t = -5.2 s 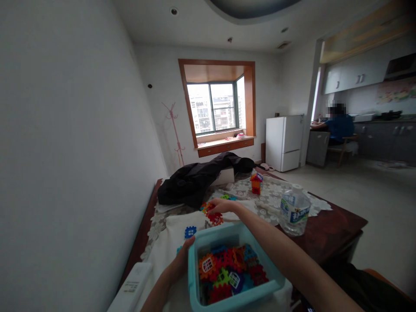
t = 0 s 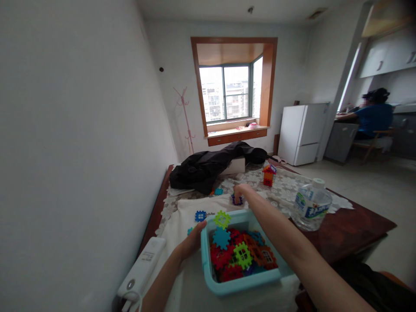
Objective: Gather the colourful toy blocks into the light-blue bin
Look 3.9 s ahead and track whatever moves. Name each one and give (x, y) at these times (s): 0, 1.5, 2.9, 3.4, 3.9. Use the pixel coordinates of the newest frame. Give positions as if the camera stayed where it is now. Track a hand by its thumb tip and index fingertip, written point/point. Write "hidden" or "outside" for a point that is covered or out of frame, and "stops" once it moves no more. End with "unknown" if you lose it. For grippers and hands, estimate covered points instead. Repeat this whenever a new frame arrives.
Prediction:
purple window toy block: (237, 199) (232, 197) (228, 249) stops
right hand: (236, 205)/(234, 198) (229, 205)/(230, 199) (215, 201)/(211, 196) unknown

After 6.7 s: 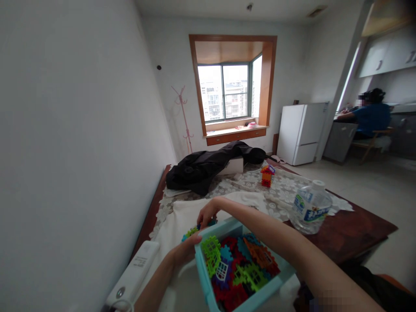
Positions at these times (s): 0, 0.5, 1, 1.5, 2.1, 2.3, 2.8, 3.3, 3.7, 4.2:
light-blue plastic bin: (240, 266) (240, 265) (241, 266) (244, 269) (244, 268) (244, 269) (244, 267) (246, 265) (250, 268) (254, 273)
teal gear toy block: hidden (212, 221) (211, 213) (205, 205) (241, 249) stops
orange gear toy block: hidden hidden hidden (196, 198) (226, 246) (226, 246) (226, 246) (226, 246) hidden hidden
blue square toy block: (200, 225) (198, 226) (200, 213) (192, 199) (210, 241) stops
joined teal, green and purple toy blocks: (190, 233) (190, 233) (190, 233) (190, 233) (190, 233) (190, 233) (191, 233) (206, 218) (226, 262) (226, 262)
left hand: (203, 238)/(218, 239) (204, 238)/(217, 236) (203, 238)/(219, 229) (204, 239)/(219, 234) (204, 236)/(216, 241) (205, 238)/(216, 240) (203, 238)/(216, 240) (206, 232)/(220, 231) (211, 236)/(226, 236) (211, 252)/(220, 250)
right hand: (205, 233)/(202, 230) (206, 230)/(204, 228) (203, 216)/(205, 214) (195, 201)/(194, 201) (191, 226)/(186, 221) (198, 232)/(184, 236) (200, 234)/(195, 236) (212, 213)/(211, 210) (235, 192)/(236, 206) (236, 193)/(235, 201)

